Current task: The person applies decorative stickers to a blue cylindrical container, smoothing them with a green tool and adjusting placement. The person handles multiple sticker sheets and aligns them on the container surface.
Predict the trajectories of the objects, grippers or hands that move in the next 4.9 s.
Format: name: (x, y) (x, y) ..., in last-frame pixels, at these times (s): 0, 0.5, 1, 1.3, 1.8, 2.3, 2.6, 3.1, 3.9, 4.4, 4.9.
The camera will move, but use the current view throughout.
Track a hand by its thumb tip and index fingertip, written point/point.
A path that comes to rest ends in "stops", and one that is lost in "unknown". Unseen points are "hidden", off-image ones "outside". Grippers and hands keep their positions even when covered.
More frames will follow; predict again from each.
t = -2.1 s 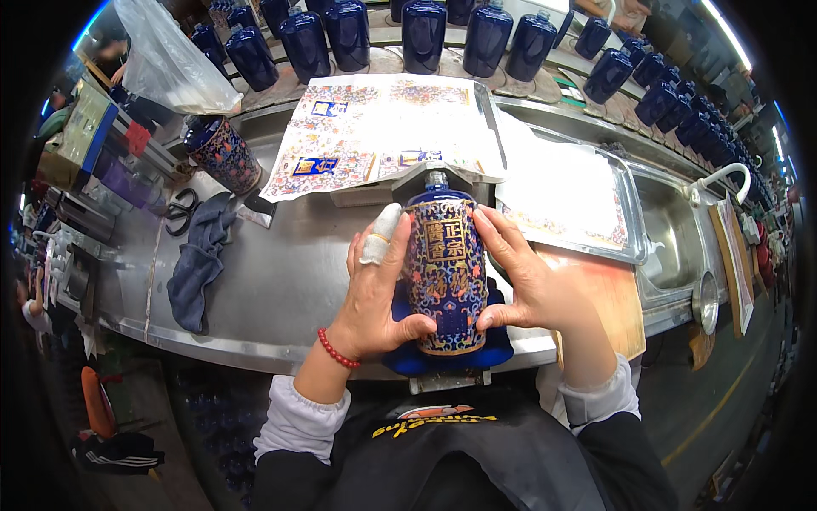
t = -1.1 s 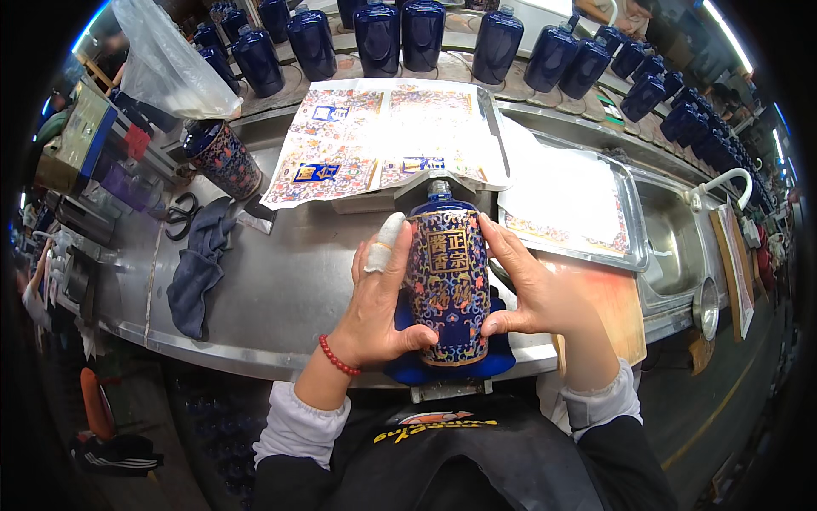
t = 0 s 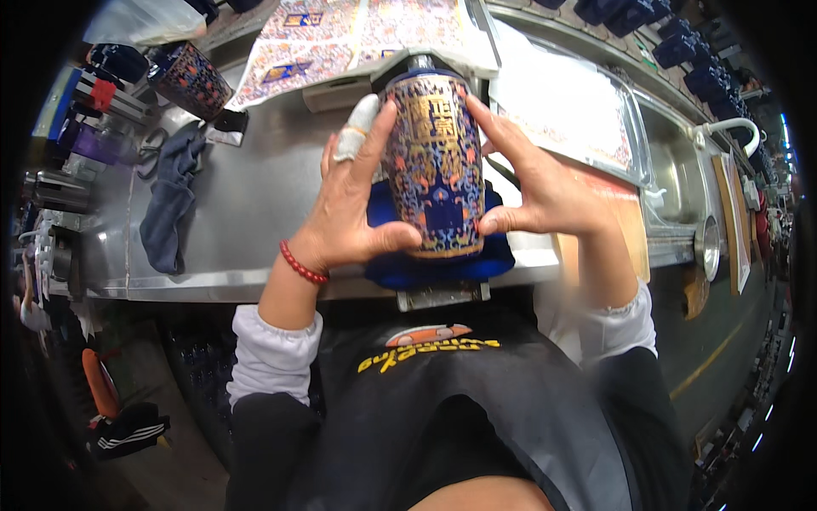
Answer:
left hand: (420, 248)/(387, 109) (420, 255)/(391, 106) (446, 269)/(383, 142) (430, 252)/(376, 144) (409, 173)/(376, 107) (383, 148)/(380, 112) (385, 142)/(383, 107) (401, 147)/(385, 105) (414, 167)/(382, 95) (418, 183)/(380, 95) (430, 258)/(405, 108)
right hand: (480, 247)/(471, 100) (480, 252)/(469, 102) (483, 254)/(468, 104) (487, 256)/(472, 109) (484, 255)/(471, 109) (489, 256)/(475, 111) (496, 260)/(484, 111) (501, 261)/(493, 113) (487, 244)/(480, 100) (479, 225)/(478, 88) (474, 254)/(468, 107)

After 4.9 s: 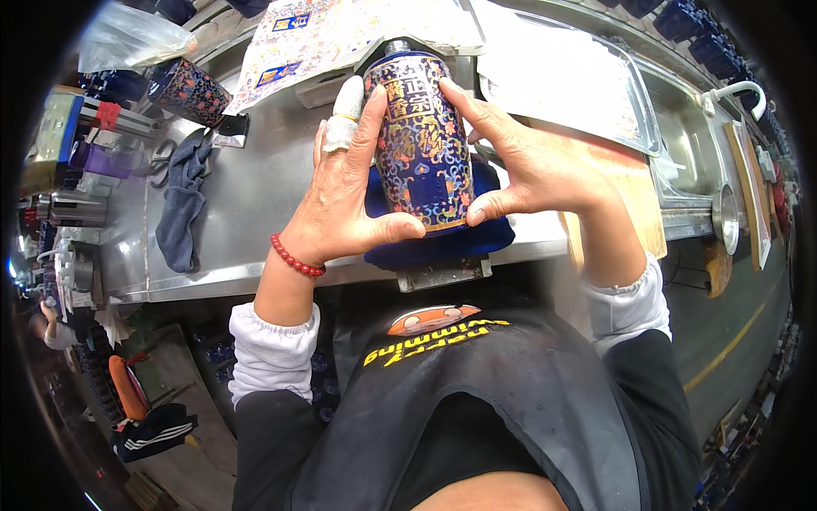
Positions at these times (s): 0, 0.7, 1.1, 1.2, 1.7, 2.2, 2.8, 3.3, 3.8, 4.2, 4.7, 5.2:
green squeegee: hidden hidden hidden hidden hidden (433, 71) (484, 164) (474, 166) (474, 160) (510, 147) (493, 140) (447, 119)
left hand: (424, 236)/(383, 92) (417, 232)/(382, 95) (420, 234)/(384, 99) (420, 233)/(382, 99) (420, 236)/(382, 100) (429, 247)/(374, 103) (429, 229)/(366, 141) (425, 222)/(454, 174) (466, 278)/(491, 249) (454, 282)/(441, 213) (436, 245)/(382, 133) (400, 69)/(386, 14)
right hand: (470, 230)/(447, 84) (482, 98)/(438, 51) unknown

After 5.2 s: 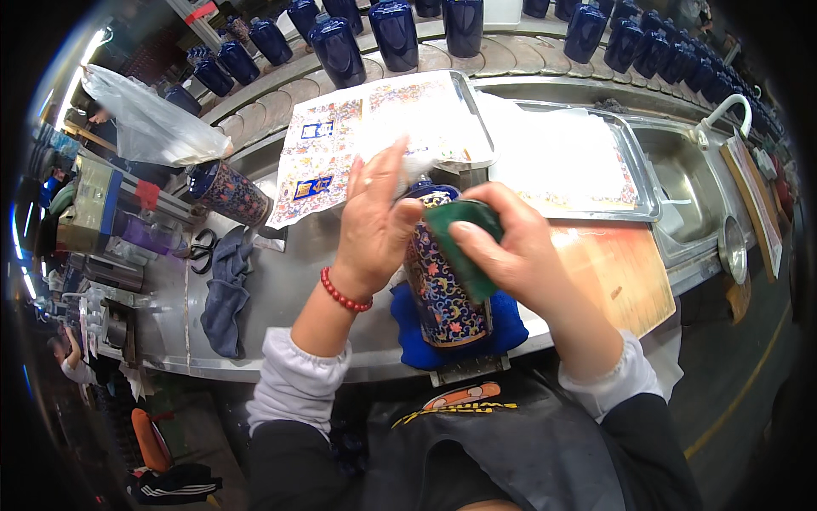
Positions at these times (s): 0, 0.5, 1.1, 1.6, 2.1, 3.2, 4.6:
green squeegee: (465, 245) (467, 206) (475, 203) (462, 352) (459, 314) (514, 283) (522, 298)
left hand: (424, 213)/(406, 146) (459, 340)/(388, 271) (445, 316)/(408, 223) (440, 342)/(388, 241) (456, 346)/(399, 268) (469, 367)/(436, 320) (479, 364)/(418, 298)
right hand: (461, 228)/(464, 209) (458, 186)/(458, 167) (466, 187)/(464, 178) (491, 352)/(471, 349) (481, 311)/(467, 302) (508, 279)/(514, 272) (512, 283)/(514, 274)

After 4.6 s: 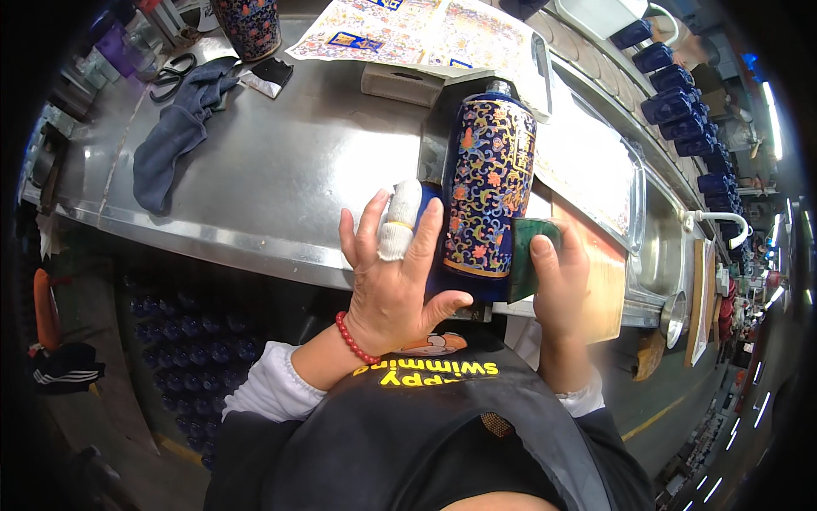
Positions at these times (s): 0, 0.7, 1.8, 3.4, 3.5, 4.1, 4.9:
blue bottle with ornate decal: (486, 185) (488, 183) (490, 174) (476, 177) (476, 177) (470, 181) (494, 181)
green squeegee: (531, 255) (531, 255) (524, 257) (479, 196) (484, 224) (498, 272) (550, 183)
left hand: (477, 305)/(435, 206) (483, 312)/(447, 209) (512, 242)/(453, 124) (475, 273)/(454, 170) (474, 274)/(452, 171) (468, 280)/(423, 169) (484, 228)/(479, 114)
right hand: (532, 236)/(530, 229) (532, 234)/(530, 227) (527, 240)/(528, 233) (504, 217)/(515, 208) (504, 206)/(513, 193) (510, 240)/(516, 223) (556, 160)/(543, 159)

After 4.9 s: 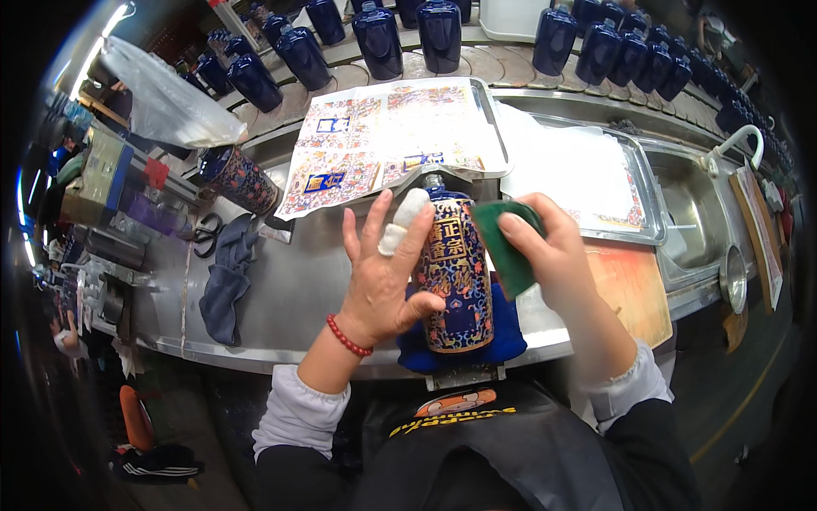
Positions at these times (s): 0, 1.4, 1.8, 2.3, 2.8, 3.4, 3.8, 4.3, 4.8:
green squeegee: (508, 243) (494, 278) (492, 276) (515, 257) (453, 229) (469, 247) (498, 193) (502, 200) (484, 226)
left hand: (451, 313)/(425, 212) (477, 356)/(448, 291) (480, 354)/(476, 305) (493, 355)/(457, 248) (460, 340)/(411, 268) (454, 343)/(401, 268) (452, 341)/(406, 272) (453, 348)/(423, 249) (445, 269)/(416, 183)
right hand: (502, 222)/(497, 222) (496, 252)/(488, 250) (494, 253)/(489, 247) (521, 238)/(517, 229) (449, 207)/(459, 194) (476, 217)/(475, 210) (479, 178)/(479, 170) (493, 178)/(492, 173) (481, 203)/(479, 194)

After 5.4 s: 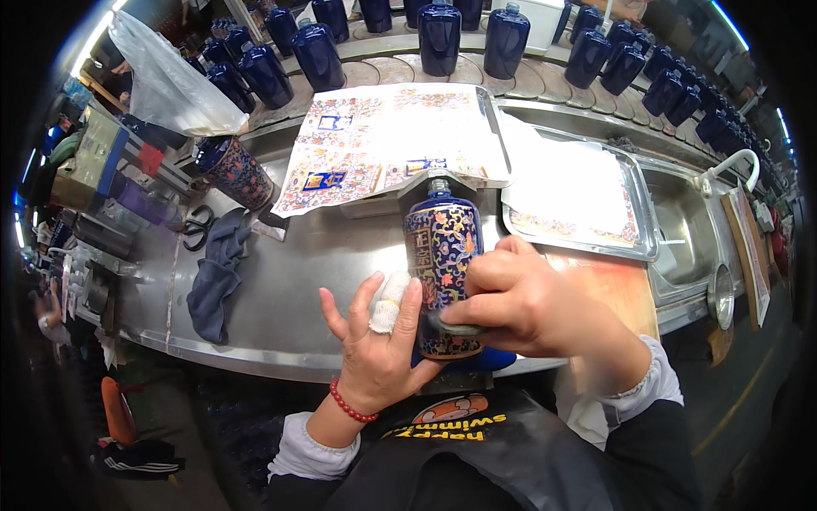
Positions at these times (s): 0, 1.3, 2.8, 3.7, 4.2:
green squeegee: (457, 324) (504, 321) (497, 346) (483, 338) (492, 332)
left hand: (447, 350)/(409, 283) (451, 347)/(409, 271) (447, 348)/(418, 281) (462, 346)/(401, 265) (452, 342)/(401, 266)
right hand: (465, 299)/(456, 288) (496, 357)/(489, 341) (507, 355)/(503, 346) (483, 325)/(486, 310) (491, 320)/(492, 295)

